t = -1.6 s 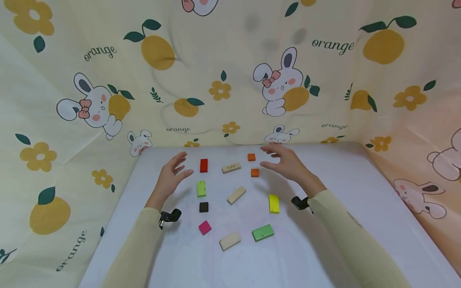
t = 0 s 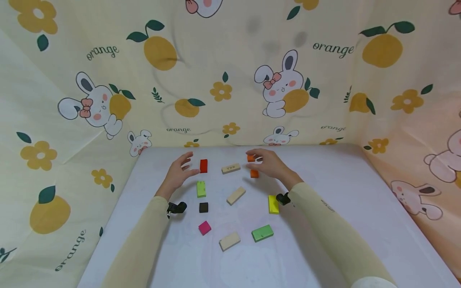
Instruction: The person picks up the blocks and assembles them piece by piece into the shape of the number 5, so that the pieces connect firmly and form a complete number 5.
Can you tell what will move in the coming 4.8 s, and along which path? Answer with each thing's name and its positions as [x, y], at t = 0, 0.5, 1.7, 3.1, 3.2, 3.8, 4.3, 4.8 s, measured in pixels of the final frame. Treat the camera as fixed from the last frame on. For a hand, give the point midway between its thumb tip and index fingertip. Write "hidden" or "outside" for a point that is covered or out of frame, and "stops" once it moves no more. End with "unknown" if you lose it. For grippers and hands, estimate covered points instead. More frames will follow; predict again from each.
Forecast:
red rectangular block: [204, 166] [204, 166] [204, 166] [204, 165] [204, 165] [203, 165] [206, 164] [217, 163]
left hand: [201, 161] [203, 162] [209, 162] [209, 164] [210, 165] [209, 165] [212, 164] [223, 163]
right hand: [251, 160] [247, 161] [242, 163] [239, 165] [239, 165] [239, 166] [239, 165] [242, 161]

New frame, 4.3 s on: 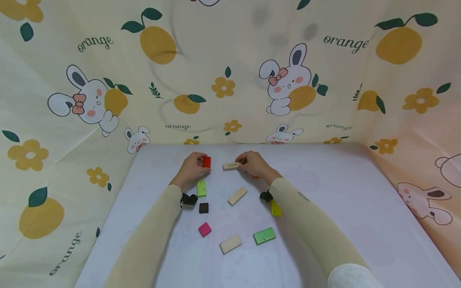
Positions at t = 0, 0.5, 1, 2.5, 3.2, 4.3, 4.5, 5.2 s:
red rectangular block: [207, 163] [218, 162] [221, 166] [223, 165] [223, 164] hidden hidden hidden
left hand: [212, 162] [224, 162] [228, 166] [230, 165] [231, 162] [237, 166] stops
right hand: [241, 164] [244, 160] [243, 161] [244, 161] [244, 160] [258, 154] stops

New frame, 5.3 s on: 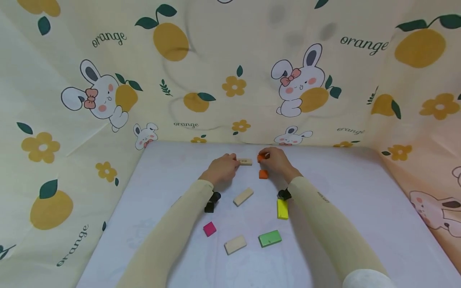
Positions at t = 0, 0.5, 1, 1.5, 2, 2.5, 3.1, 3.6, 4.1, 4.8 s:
left hand: [243, 167] [242, 167] [242, 168] [242, 169] [242, 168] [242, 167] [243, 165] [241, 151] [212, 169] [210, 185]
right hand: [265, 158] [261, 158] [258, 160] [257, 161] [257, 162] [257, 162] [255, 156] [256, 153] [247, 157] [241, 166]

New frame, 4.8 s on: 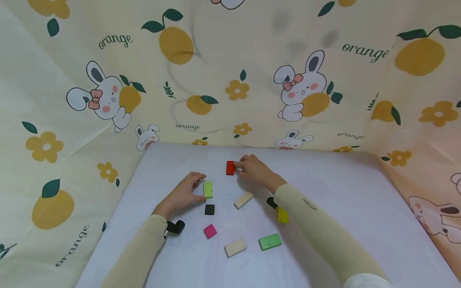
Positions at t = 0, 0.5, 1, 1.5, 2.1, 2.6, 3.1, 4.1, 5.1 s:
light green rectangular block: [208, 190] [208, 190] [208, 190] [210, 187] [218, 183] [224, 180] [229, 180] stops
left hand: [211, 187] [212, 189] [213, 189] [214, 187] [223, 182] [229, 180] [234, 179] [235, 181] [235, 184]

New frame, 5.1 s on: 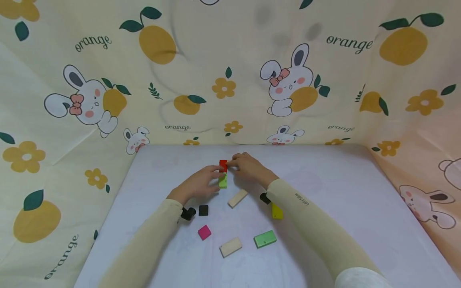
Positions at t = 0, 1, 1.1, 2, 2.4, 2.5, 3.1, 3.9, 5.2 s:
plain wooden block: [238, 198] [238, 198] [238, 198] [238, 198] [238, 198] [238, 198] [238, 198] [237, 199] [236, 183]
right hand: [235, 167] [234, 168] [234, 168] [241, 163] [243, 176] [242, 181] [243, 193] [242, 197] [243, 181]

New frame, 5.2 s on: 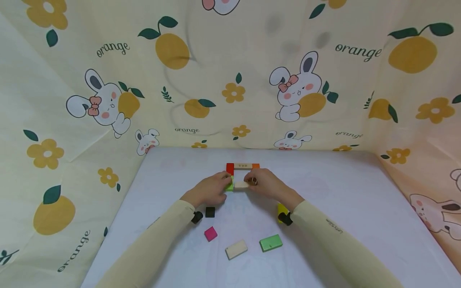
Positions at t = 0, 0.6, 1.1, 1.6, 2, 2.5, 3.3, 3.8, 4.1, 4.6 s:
left hand: [233, 190] [233, 190] [233, 189] [233, 189] [233, 189] [233, 189] [238, 185] [245, 191] [246, 203] [246, 204]
right hand: [250, 184] [249, 185] [249, 186] [248, 187] [249, 188] [248, 188] [253, 180] [267, 173] [270, 176] [267, 179]

